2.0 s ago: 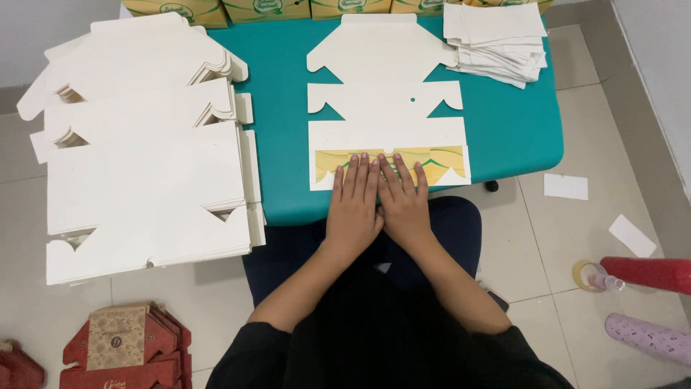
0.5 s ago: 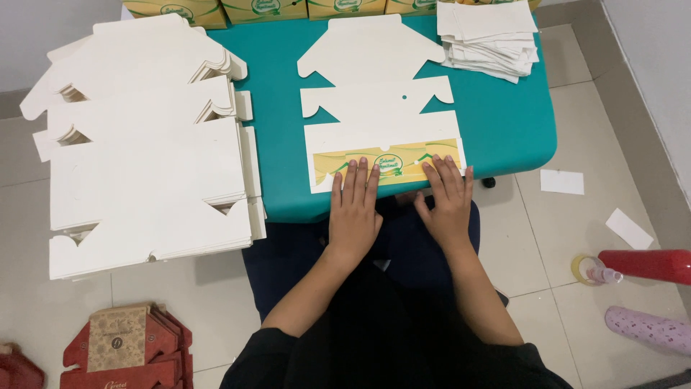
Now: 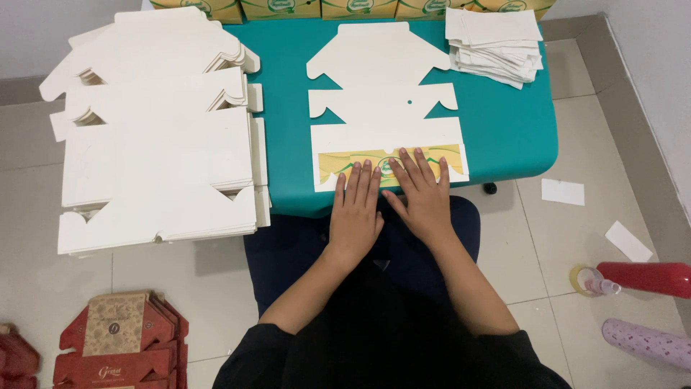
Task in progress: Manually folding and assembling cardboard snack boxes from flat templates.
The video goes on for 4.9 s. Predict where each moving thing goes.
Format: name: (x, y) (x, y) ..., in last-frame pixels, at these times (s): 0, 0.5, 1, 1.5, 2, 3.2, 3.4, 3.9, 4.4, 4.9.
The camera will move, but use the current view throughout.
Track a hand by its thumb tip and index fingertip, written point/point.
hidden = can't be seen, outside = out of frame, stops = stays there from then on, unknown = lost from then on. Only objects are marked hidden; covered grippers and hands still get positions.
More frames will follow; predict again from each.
yellow and white cardboard box template: (385, 113) (391, 155) (386, 133) (389, 133) (388, 132) (382, 133) (380, 132) (387, 136) (388, 140) (393, 139)
left hand: (378, 212)/(379, 169) (411, 288)/(432, 264) (405, 219)/(394, 172) (399, 219)/(396, 171) (396, 214)/(395, 171) (362, 212)/(351, 180) (362, 207)/(348, 174) (349, 184)/(306, 138) (339, 189)/(303, 149) (355, 191)/(343, 178)
right hand: (383, 191)/(388, 160) (428, 206)/(416, 190) (379, 144)/(384, 108) (395, 193)/(402, 168) (398, 190)/(398, 172) (443, 174)/(443, 173) (447, 172)/(447, 172) (436, 170)/(472, 144) (429, 181)/(462, 152) (443, 175)/(462, 156)

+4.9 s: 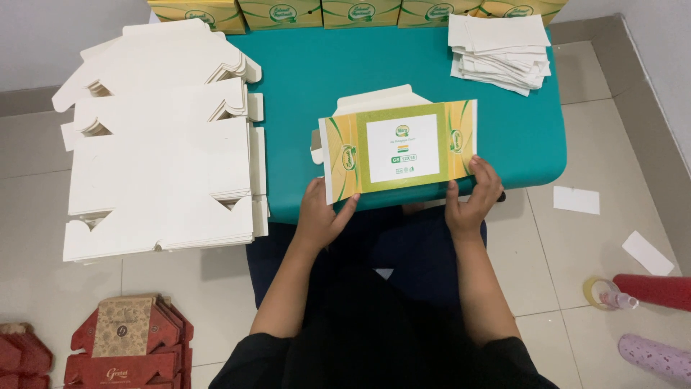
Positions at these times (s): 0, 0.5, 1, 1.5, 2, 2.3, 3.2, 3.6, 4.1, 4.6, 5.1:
yellow and white cardboard box template: (397, 145) (414, 129) (400, 121) (400, 122) (401, 125) (401, 124) (410, 130) (594, 132) (405, 130) (394, 127) (398, 126)
left hand: (359, 197)/(347, 184) (359, 156)/(349, 141) (392, 223)/(379, 182) (394, 223)/(377, 184) (397, 218)/(379, 185) (387, 220)/(377, 185) (364, 238)/(352, 191) (366, 235)/(349, 190) (345, 217)/(315, 179) (308, 179)/(308, 171) (315, 172)/(306, 153)
right hand: (449, 181)/(468, 162) (407, 196)/(417, 175) (396, 178)/(394, 161) (388, 183)/(386, 175) (420, 184)/(419, 177) (384, 191)/(380, 178) (487, 148)/(481, 140) (656, 234)/(675, 209) (387, 189)/(372, 175) (351, 217)/(348, 179) (326, 211)/(326, 168)

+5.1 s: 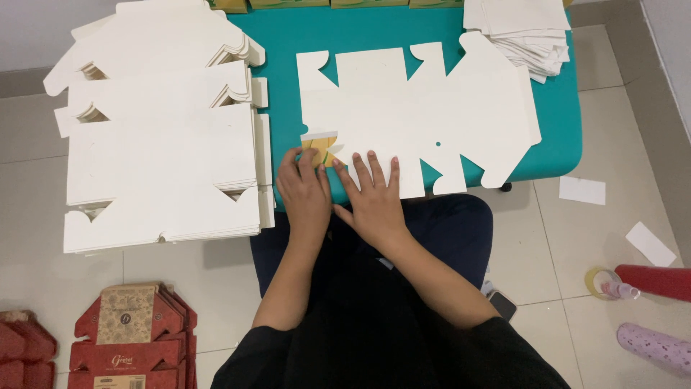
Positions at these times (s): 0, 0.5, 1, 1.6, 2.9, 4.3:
left hand: (322, 166)/(313, 146) (335, 180)/(324, 159) (343, 192)/(337, 165) (340, 191)/(341, 166) (360, 193)/(345, 165) (422, 201)/(420, 154)
right hand: (333, 206)/(334, 161) (337, 206)/(337, 164) (344, 200)/(344, 166) (389, 178)/(394, 148) (402, 177)/(404, 162) (436, 148)/(446, 124)

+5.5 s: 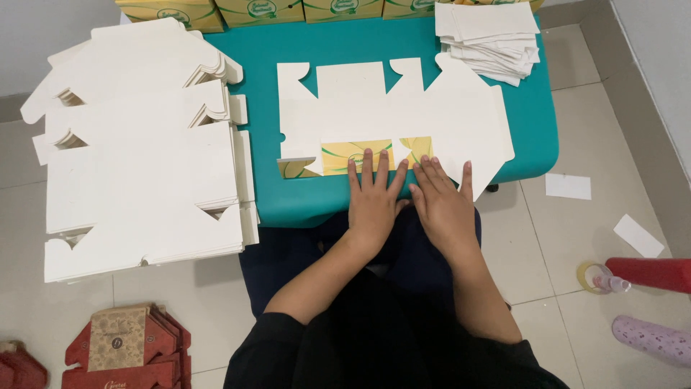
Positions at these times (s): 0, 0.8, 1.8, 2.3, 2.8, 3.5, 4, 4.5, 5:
yellow and white cardboard box template: (389, 121) (390, 122) (391, 118) (391, 117) (386, 118) (389, 117) (372, 134) (405, 158) (433, 205)
right hand: (409, 185)/(416, 166) (471, 201)/(463, 172) (441, 170)/(457, 153) (452, 158)/(460, 161) (458, 157)/(493, 126) (475, 122)/(483, 108) (462, 164)/(469, 163) (525, 182)/(532, 152) (490, 252)/(467, 226)

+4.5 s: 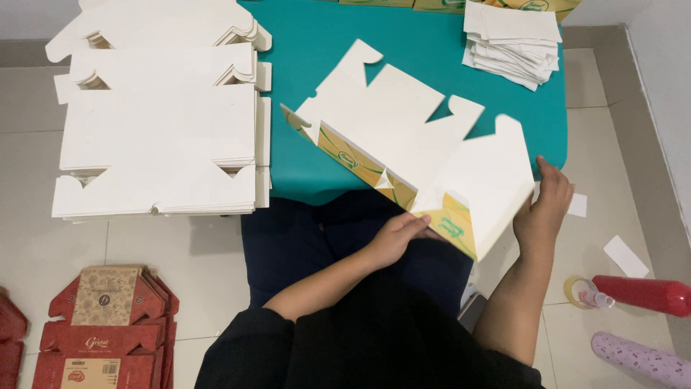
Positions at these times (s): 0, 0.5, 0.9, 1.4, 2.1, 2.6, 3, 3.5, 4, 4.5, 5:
yellow and white cardboard box template: (416, 151) (442, 198) (413, 160) (404, 139) (410, 128) (408, 118) (410, 118) (410, 115) (415, 118) (414, 118) (409, 123)
left hand: (424, 219)/(436, 227) (366, 217)/(378, 224) (291, 191)/(334, 162) (319, 187)/(321, 160) (333, 179)/(333, 173) (319, 152)/(319, 144) (321, 146)/(307, 127) (307, 151)/(313, 131) (329, 166)/(324, 149) (357, 183)/(347, 150) (376, 212)/(358, 153)
right hand: (529, 188)/(540, 160) (494, 246)/(473, 221) (405, 210)/(400, 183) (383, 174)/(375, 169) (385, 190)/(380, 160) (367, 183)/(368, 144) (364, 189)/(358, 141) (361, 192)/(352, 138) (357, 196)/(349, 142) (363, 194)/(361, 151) (391, 192)/(374, 155)

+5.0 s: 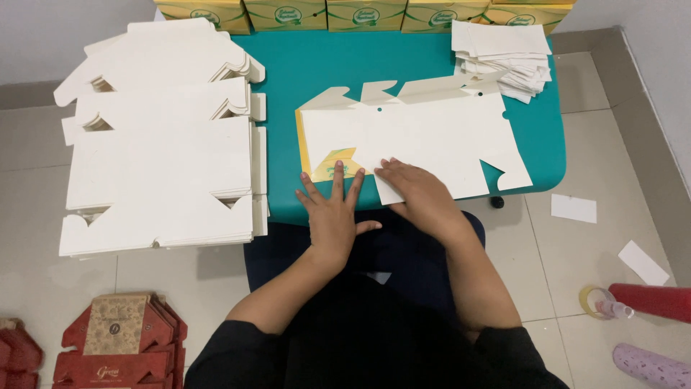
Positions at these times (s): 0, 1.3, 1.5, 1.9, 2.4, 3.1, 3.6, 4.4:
left hand: (382, 226)/(362, 169) (394, 219)/(381, 167) (394, 220)/(381, 168) (397, 222)/(382, 166) (413, 225)/(400, 171) (417, 224)/(421, 170) stops
right hand: (396, 206)/(377, 170) (446, 185)/(444, 156) (443, 155)/(479, 119) (434, 156)/(455, 141) (422, 171)/(449, 154) (418, 191)/(434, 170) (427, 211)/(442, 177) (438, 212)/(451, 171)

